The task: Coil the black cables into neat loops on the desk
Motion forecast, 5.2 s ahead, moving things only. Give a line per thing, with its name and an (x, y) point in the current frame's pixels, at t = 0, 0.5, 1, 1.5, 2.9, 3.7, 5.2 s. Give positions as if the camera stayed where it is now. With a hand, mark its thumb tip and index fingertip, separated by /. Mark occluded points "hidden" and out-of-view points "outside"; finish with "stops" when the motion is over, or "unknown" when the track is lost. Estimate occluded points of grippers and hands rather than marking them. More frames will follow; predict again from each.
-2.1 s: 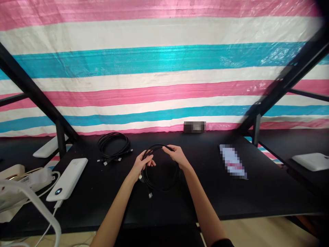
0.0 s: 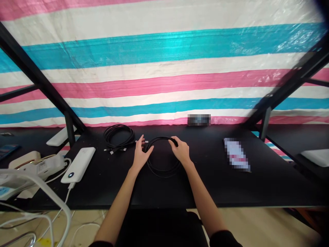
black cable: (163, 156) (163, 155) (162, 156) (162, 161) (161, 143) (164, 148) (161, 135)
left hand: (152, 146)/(144, 135) (150, 147)/(153, 142) (152, 148)/(154, 142) (155, 152)/(154, 154) (147, 144)/(145, 140) (166, 161)/(162, 154) (150, 163)/(152, 159)
right hand: (170, 140)/(170, 139) (169, 141)/(168, 137) (169, 141)/(166, 137) (165, 145)/(164, 141) (172, 140)/(173, 136) (178, 138)/(177, 135) (176, 140)/(173, 138)

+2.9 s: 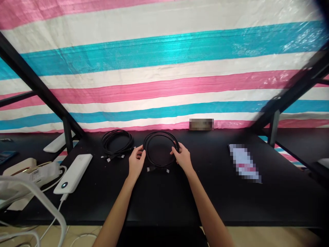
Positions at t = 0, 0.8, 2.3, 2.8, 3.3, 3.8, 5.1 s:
black cable: (161, 150) (164, 155) (161, 141) stops
black cable: (117, 142) (117, 142) (117, 142) (117, 142) (113, 136) hidden (188, 229)
left hand: (145, 150)/(144, 146) (166, 170)/(162, 163) (148, 172)/(150, 168) (122, 152)/(122, 149) (106, 144)/(110, 141) unknown
right hand: (173, 147)/(174, 142) (179, 144)/(178, 141) (177, 146)/(173, 145) (174, 148)/(171, 146) (172, 149)/(169, 148) (167, 146)/(162, 148) outside/(290, 237)

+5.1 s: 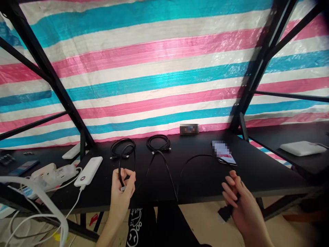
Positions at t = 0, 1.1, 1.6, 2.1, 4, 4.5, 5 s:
black cable: (172, 175) (161, 162) (165, 162) (170, 158) (179, 181) (177, 188) (171, 181)
left hand: (133, 172)/(125, 179) (117, 171)/(119, 172) (114, 177)/(116, 179) (150, 198)/(153, 194) (162, 166)/(163, 157) (173, 180)/(164, 194) (148, 179)/(147, 191)

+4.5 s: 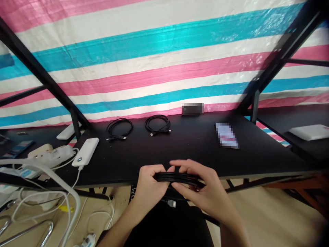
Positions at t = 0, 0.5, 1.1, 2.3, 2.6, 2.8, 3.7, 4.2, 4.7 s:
black cable: (177, 180) (170, 170) (163, 148) (154, 137) (154, 137) (153, 137) (159, 127) (160, 128) (155, 137)
left hand: (173, 170)/(162, 185) (145, 166)/(144, 178) (148, 148)/(148, 147) (142, 134)/(140, 126) (142, 134)/(141, 127) (141, 134)/(141, 127) (139, 133)/(130, 127) (144, 133)/(146, 130) (140, 135)/(143, 131)
right hand: (177, 183)/(172, 160) (187, 160)/(180, 153) (173, 139)/(173, 136) (155, 128)/(159, 127) (156, 128)/(160, 127) (155, 127)/(158, 123) (175, 117)/(176, 126) (175, 116)/(175, 125) (164, 122)/(161, 126)

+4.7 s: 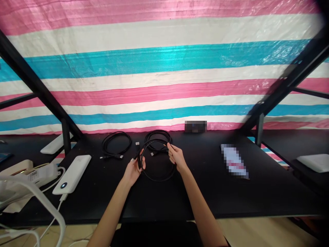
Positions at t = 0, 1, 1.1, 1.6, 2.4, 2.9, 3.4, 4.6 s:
black cable: (157, 160) (158, 160) (158, 160) (155, 169) (146, 155) (152, 154) (152, 162) (155, 179)
left hand: (139, 155)/(143, 150) (140, 155)/(147, 154) (138, 154)/(147, 155) (145, 161)/(147, 163) (127, 152)/(130, 148) (138, 152)/(144, 159) (135, 153)/(134, 164) (146, 162)/(138, 170)
right hand: (168, 143)/(164, 146) (169, 143)/(165, 141) (168, 144)/(164, 142) (160, 151)/(156, 148) (153, 156)/(152, 146) (166, 142)/(162, 140) (165, 144)/(160, 142) (157, 153)/(154, 158)

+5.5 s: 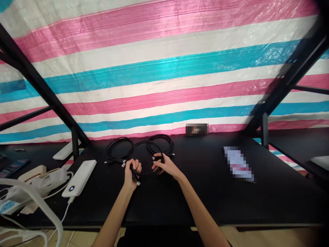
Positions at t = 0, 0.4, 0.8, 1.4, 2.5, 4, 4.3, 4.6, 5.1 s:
black cable: (145, 158) (154, 154) (158, 150) (160, 145) stops
black cable: (120, 150) (120, 150) (120, 150) (120, 150) (120, 150) (127, 163) (128, 165) (123, 174) (138, 206)
left hand: (135, 159)/(133, 170) (149, 165)/(154, 172) (152, 156)/(152, 160) (159, 148)/(158, 156) (162, 160)/(162, 158) (119, 166)/(111, 161) (117, 169)/(111, 160) (113, 174)/(113, 168) (132, 225)/outside
right hand: (154, 161)/(153, 156) (167, 149)/(163, 146) (168, 149)/(168, 143) (166, 150)/(168, 146) (168, 151)/(169, 145) (176, 152)/(174, 147) (175, 151)/(174, 148) (177, 150)/(176, 149) (188, 207)/(186, 194)

